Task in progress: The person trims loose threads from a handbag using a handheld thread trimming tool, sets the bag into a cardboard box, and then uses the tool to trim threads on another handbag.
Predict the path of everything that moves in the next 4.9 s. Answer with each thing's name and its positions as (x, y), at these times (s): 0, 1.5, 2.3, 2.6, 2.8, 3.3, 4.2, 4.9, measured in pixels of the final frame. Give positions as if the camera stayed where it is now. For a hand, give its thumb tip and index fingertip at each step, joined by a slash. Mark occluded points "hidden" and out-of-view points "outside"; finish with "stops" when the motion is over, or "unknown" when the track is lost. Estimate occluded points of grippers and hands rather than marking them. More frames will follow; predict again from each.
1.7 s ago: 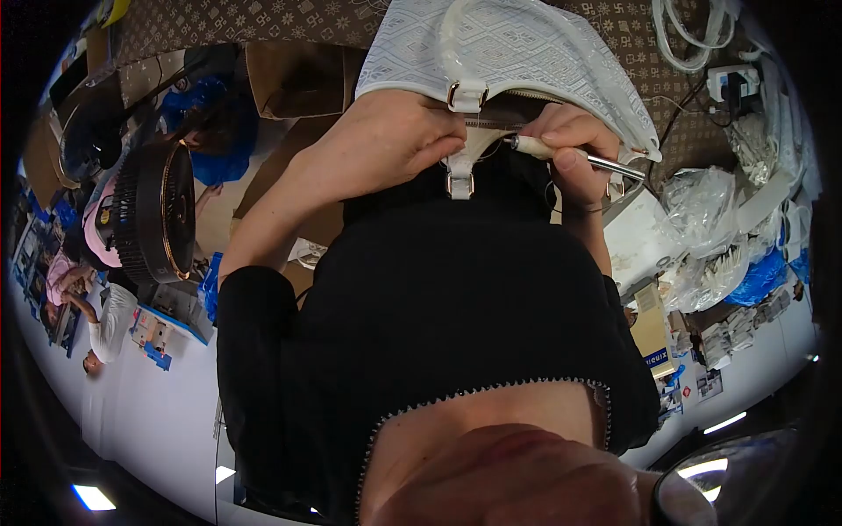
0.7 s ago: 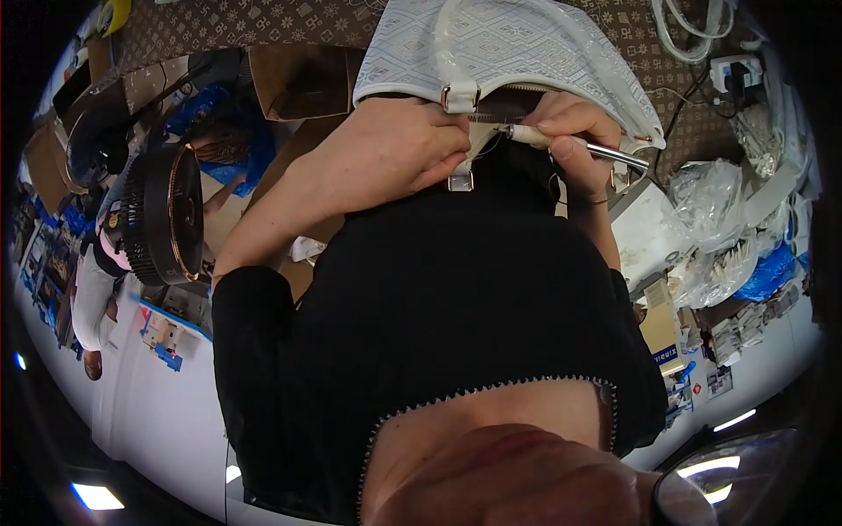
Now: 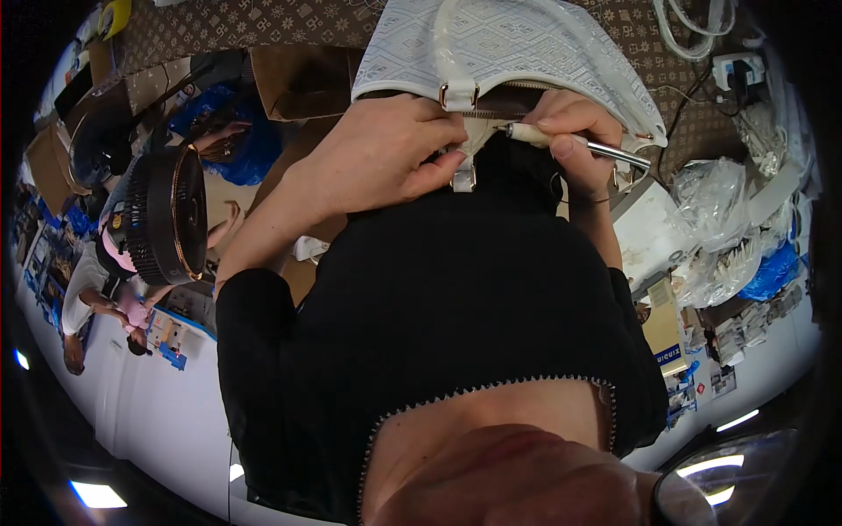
left hand: (452, 157)/(459, 137) (443, 154)/(445, 140) (437, 159)/(423, 162) (378, 138)/(373, 144) (395, 146)/(400, 137) (435, 159)/(446, 135) (445, 152)/(437, 140) (436, 146)/(450, 128)

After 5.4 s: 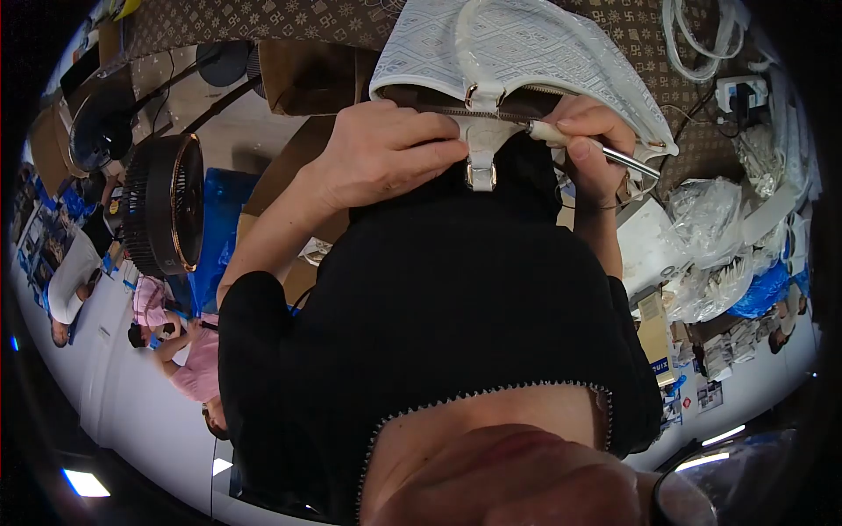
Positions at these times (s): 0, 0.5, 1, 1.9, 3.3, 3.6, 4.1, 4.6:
silver thread trimming tool with cream tip: (592, 149) (592, 150) (594, 149) (597, 146) (586, 174) (583, 173) stops
left hand: (446, 157)/(457, 149) (444, 164)/(459, 156) (434, 173)/(428, 161) (430, 193)/(423, 192) (485, 147)/(471, 137) (488, 149)/(473, 142) (488, 149)/(466, 143) (487, 151)/(464, 144)
right hand: (566, 144)/(559, 125) (565, 146)/(559, 127) (570, 146)/(563, 127) (571, 144)/(564, 125) (548, 174)/(543, 162) (545, 175)/(539, 162) stops

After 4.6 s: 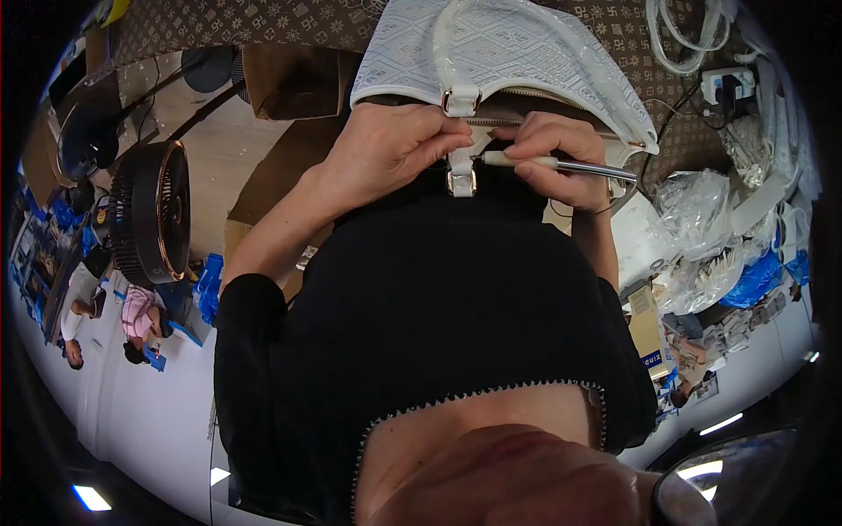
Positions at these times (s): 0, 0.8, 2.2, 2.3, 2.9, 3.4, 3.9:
white patterned handbag: (503, 72) (502, 75) (493, 71) (492, 71) (493, 73) (493, 67) (529, 55)
silver thread trimming tool with cream tip: (558, 164) (556, 164) (539, 156) (539, 156) (539, 156) (564, 149) (738, 192)
left hand: (462, 146)/(438, 141) (460, 146)/(434, 143) (463, 147)/(455, 130) (462, 148)/(454, 131) (463, 148)/(452, 133) (416, 147)/(418, 120) (452, 156)/(468, 99)
right hand: (515, 170)/(510, 154) (515, 169)/(509, 157) (504, 174)/(489, 157) unknown

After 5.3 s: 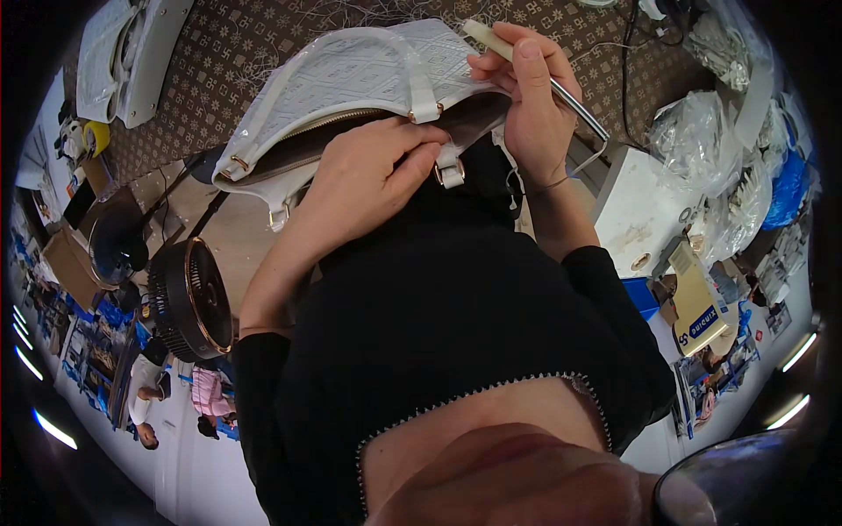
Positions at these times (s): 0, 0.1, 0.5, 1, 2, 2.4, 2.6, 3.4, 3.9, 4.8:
white patterned handbag: (368, 103) (366, 104) (363, 105) (359, 105) (350, 109) stops
silver thread trimming tool with cream tip: (539, 75) (538, 77) (537, 72) (539, 72) (540, 73) (541, 74) (542, 73) (556, 67) (557, 125) (538, 136)
left hand: (433, 152)/(439, 138) (434, 147)/(433, 139) (438, 143)/(431, 140) (434, 142)/(429, 135) (423, 154)/(425, 143) (397, 161)/(401, 165) (331, 160)/(345, 150) (456, 143)/(457, 141) (435, 130)/(440, 127) (437, 130)/(438, 131)
right hand: (531, 45)/(498, 29) (529, 47)/(497, 32) (530, 46)/(498, 28) (533, 44)/(499, 28) (530, 48)/(498, 30) (531, 47)/(501, 30) (531, 46)/(501, 29) (566, 49)/(522, 27) (548, 127)/(526, 99) (506, 153)/(494, 136)

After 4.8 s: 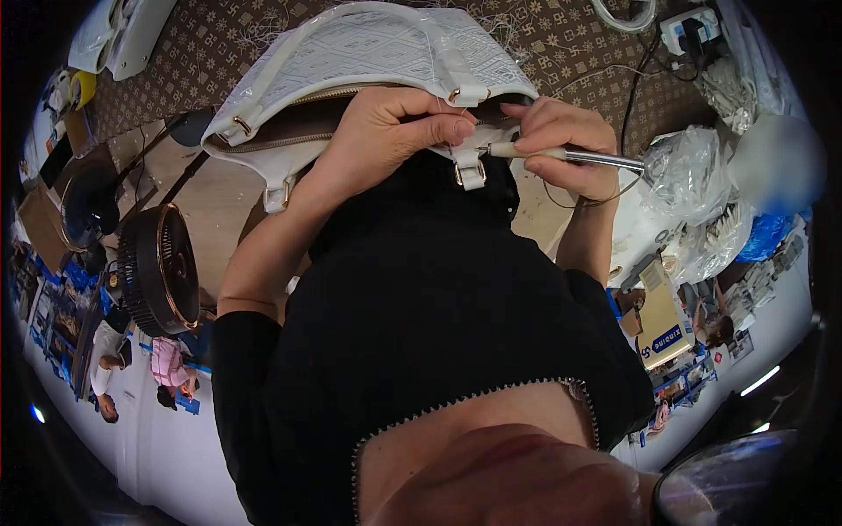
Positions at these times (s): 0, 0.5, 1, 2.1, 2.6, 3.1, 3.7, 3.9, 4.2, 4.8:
white patterned handbag: (376, 85) (376, 87) (376, 88) (362, 90) (358, 92) (353, 93) (352, 93) (351, 93) (350, 93) (345, 101)
silver thread trimming tool with cream tip: (563, 155) (561, 156) hidden (552, 150) (551, 139) (543, 138) (544, 137) (544, 138) (544, 138) (567, 124)

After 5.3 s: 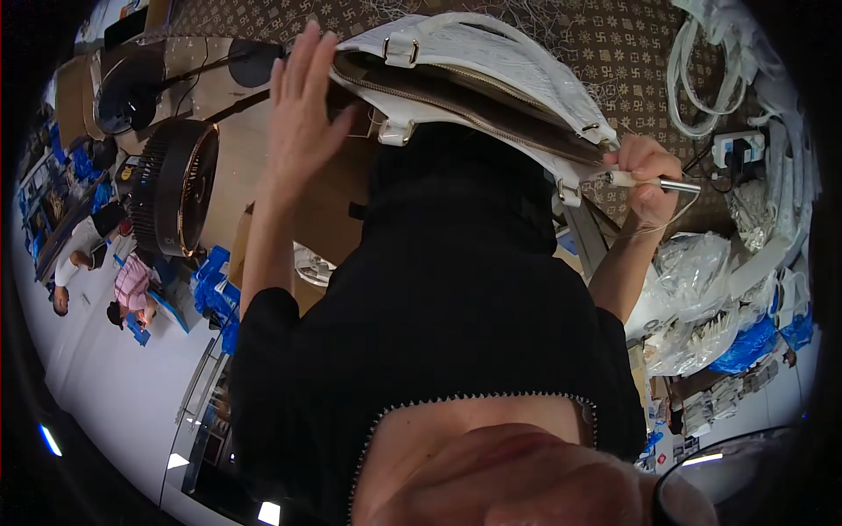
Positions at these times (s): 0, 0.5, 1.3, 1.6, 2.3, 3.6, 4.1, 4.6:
white patterned handbag: (480, 89) (516, 73) (507, 50) (512, 52) (528, 42) (531, 26) stops
silver thread trimming tool with cream tip: (654, 183) (673, 155) (667, 137) (666, 138) (679, 149) (644, 167) stops
left hand: (350, 97)/(329, 35) (465, 71)/(455, 15) unknown
right hand: (641, 199)/(631, 174) (665, 161)/(654, 135) (663, 104)/(659, 90) (672, 112)/(668, 97) (683, 129)/(684, 108) (618, 144)/(630, 134) stops

